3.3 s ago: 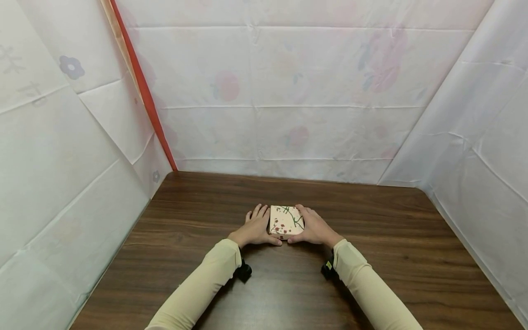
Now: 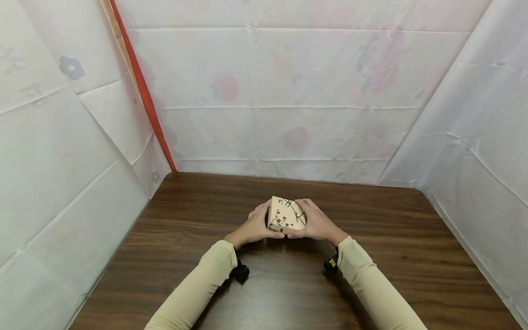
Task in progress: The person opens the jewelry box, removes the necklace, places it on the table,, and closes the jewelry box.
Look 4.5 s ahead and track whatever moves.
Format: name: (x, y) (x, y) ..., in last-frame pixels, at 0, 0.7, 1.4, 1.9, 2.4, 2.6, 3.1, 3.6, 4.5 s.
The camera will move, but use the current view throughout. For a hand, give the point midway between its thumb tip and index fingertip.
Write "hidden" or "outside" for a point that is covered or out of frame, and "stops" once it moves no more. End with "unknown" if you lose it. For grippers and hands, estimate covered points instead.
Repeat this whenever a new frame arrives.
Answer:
cream floral box lid: (287, 214) (287, 212) (287, 216) (295, 205) (293, 206) (295, 206) (299, 203) (305, 198) (319, 201)
right hand: (284, 217) (284, 216) (284, 219) (292, 210) (290, 210) (292, 210) (296, 208) (304, 202) (319, 206)

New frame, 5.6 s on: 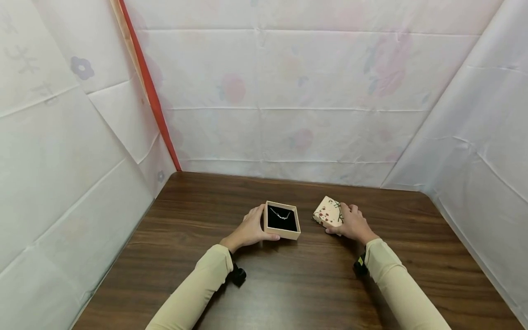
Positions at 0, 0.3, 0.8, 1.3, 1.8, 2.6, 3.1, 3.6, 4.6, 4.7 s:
right hand: (327, 217) (327, 215) (326, 212) (325, 208) (320, 203) (312, 200) (307, 202) (300, 204) (292, 209) (291, 208)

